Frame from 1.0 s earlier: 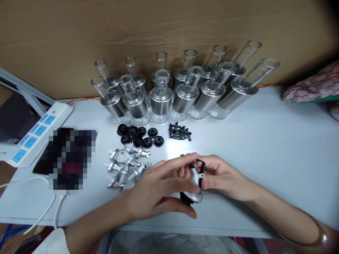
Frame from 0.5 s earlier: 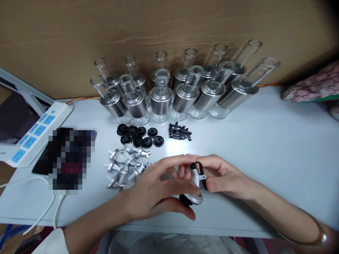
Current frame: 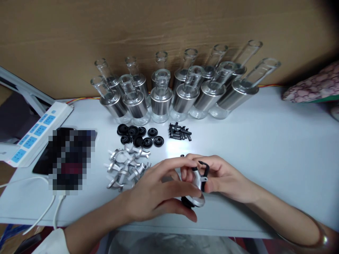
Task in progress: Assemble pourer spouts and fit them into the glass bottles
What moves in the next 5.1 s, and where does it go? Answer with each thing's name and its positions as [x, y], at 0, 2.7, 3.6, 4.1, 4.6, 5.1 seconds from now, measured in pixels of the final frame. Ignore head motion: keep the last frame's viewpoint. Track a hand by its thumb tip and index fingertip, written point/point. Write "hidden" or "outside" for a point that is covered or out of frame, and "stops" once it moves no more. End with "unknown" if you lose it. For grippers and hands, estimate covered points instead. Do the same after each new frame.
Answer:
silver pourer spout with black lever and stopper: [196, 188] [321, 80] hidden [185, 150] [189, 150] [180, 148]
glass bottle with steel sleeve: [239, 95] [250, 122] [187, 223] [174, 196] [167, 203] [166, 193]
left hand: [199, 218]/[197, 198] outside/[225, 251] [195, 251]/[187, 202] [173, 210]/[168, 192] [170, 217]/[182, 199] [166, 215]/[187, 192]
right hand: [205, 188]/[189, 185] [336, 61]/[311, 78] unknown

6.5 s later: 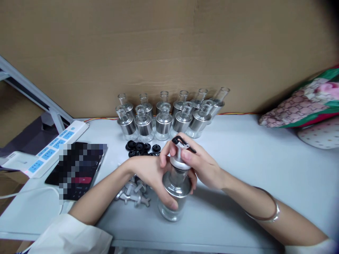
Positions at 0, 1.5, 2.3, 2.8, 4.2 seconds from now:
silver pourer spout with black lever and stopper: [181, 155] [183, 141] [190, 130] [284, 67] [236, 101]
glass bottle with steel sleeve: [175, 192] [187, 207] [192, 175] [239, 111] [218, 121]
left hand: [179, 222]/[193, 199] [205, 190]/[185, 141] [213, 181]/[181, 138] outside/[238, 247] outside/[228, 249]
right hand: [181, 149]/[172, 156] [192, 156]/[195, 139] [195, 138]/[192, 131] [277, 81]/[272, 74] [154, 175]/[152, 179]

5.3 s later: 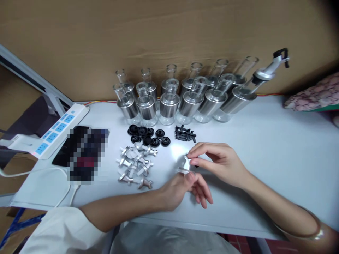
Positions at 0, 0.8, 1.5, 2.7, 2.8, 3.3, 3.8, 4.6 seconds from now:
small black spout tip cap: hidden hidden [192, 154] [196, 153] [196, 153] [198, 143] [194, 157] [192, 158]
left hand: [192, 169]/[208, 198] [199, 175]/[199, 197] [198, 172]/[202, 193] [197, 169]/[202, 191] [197, 170]/[202, 191] [195, 178]/[199, 193] [196, 184]/[193, 205] [198, 185]/[191, 202]
right hand: [190, 161]/[189, 162] [194, 152]/[190, 154] [203, 148]/[190, 154] [199, 153]/[194, 156] [199, 153]/[194, 155] [201, 146]/[196, 143] [193, 159]/[200, 160] [191, 161]/[197, 161]

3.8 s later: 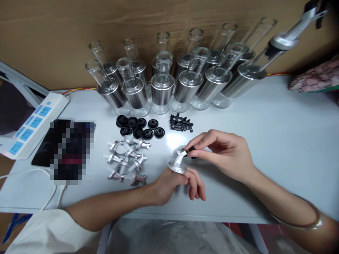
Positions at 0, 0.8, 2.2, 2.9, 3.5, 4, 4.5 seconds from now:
silver pourer spout body: [178, 162] [179, 164] [181, 169] [196, 153] [197, 147] [191, 150] [189, 150]
small black spout tip cap: [190, 150] [188, 152] [192, 157] hidden hidden hidden hidden
black ribbed rubber stopper: [138, 133] [138, 133] [138, 133] [139, 133] [156, 141] [176, 151] [176, 151]
left hand: [192, 181]/[189, 202] [194, 182]/[187, 200] [197, 191]/[184, 200] [138, 134]/[147, 129] [144, 129]/[146, 130] [167, 146]/[171, 149] [167, 147]/[172, 151]
right hand: [189, 154]/[197, 154] [187, 155]/[193, 155] [191, 155]/[177, 163] [204, 142]/[193, 146] [208, 136]/[195, 140] [198, 150]/[199, 148] [195, 152]/[197, 150]

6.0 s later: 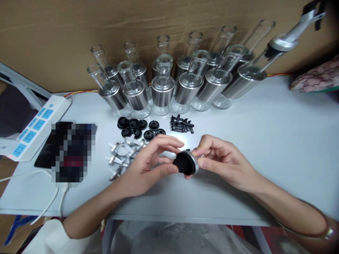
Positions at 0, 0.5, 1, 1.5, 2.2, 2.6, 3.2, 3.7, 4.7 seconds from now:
silver pourer spout body: [193, 162] [183, 156] [184, 155] [181, 161] [180, 168] [181, 168] [183, 155] [184, 153] [189, 166]
small black spout tip cap: hidden hidden hidden hidden hidden hidden [183, 146] [178, 137] [188, 150]
black ribbed rubber stopper: [184, 163] [180, 160] [182, 159] [181, 166] [180, 172] [181, 174] [184, 163] [184, 162] [184, 173]
left hand: [178, 169]/[185, 150] [184, 158]/[185, 151] [181, 158]/[183, 152] [182, 168]/[174, 160] [179, 179]/[173, 170] [176, 184]/[167, 171] [177, 171]/[176, 156] [185, 169]/[187, 155] [180, 172]/[196, 170]
right hand: [198, 162]/[199, 160] [185, 166]/[185, 151] [185, 165]/[182, 152] [183, 172]/[177, 158] [186, 184]/[180, 169] [188, 184]/[184, 173] [188, 172]/[189, 158] [188, 167]/[190, 157] [198, 126]/[196, 127]

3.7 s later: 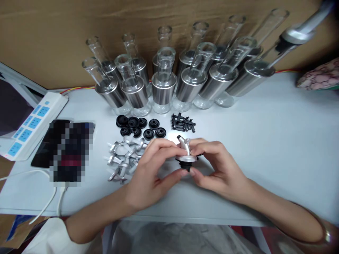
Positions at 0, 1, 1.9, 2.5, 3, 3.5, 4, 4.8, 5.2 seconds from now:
silver pourer spout body: [186, 154] [191, 167] [188, 159] [189, 159] [191, 161] [185, 157] [188, 161] [186, 157] [186, 156]
small black spout tip cap: [179, 138] [190, 150] [187, 146] [184, 142] hidden hidden hidden [175, 141] [178, 140]
black ribbed rubber stopper: [186, 164] [186, 174] [184, 167] [186, 168] [188, 172] [185, 170] [186, 172] [187, 168] [186, 168]
black plastic flip lever: hidden [191, 125] [190, 140] [191, 143] [194, 145] [184, 139] [186, 145] [185, 143] [186, 142]
left hand: [186, 171]/[189, 157] [181, 174]/[198, 172] [185, 169]/[196, 156] [185, 171]/[192, 159] [188, 177]/[196, 163] [184, 174]/[190, 159] [185, 176]/[190, 161] [185, 173]/[192, 158] [182, 172]/[191, 155]
right hand: [189, 168]/[192, 158] [200, 125]/[197, 126] [198, 145]/[201, 148] [196, 151]/[201, 153] [200, 154]/[205, 157] [190, 176]/[192, 145] [192, 170]/[192, 153] [194, 161]/[192, 163] [191, 164]/[193, 149]

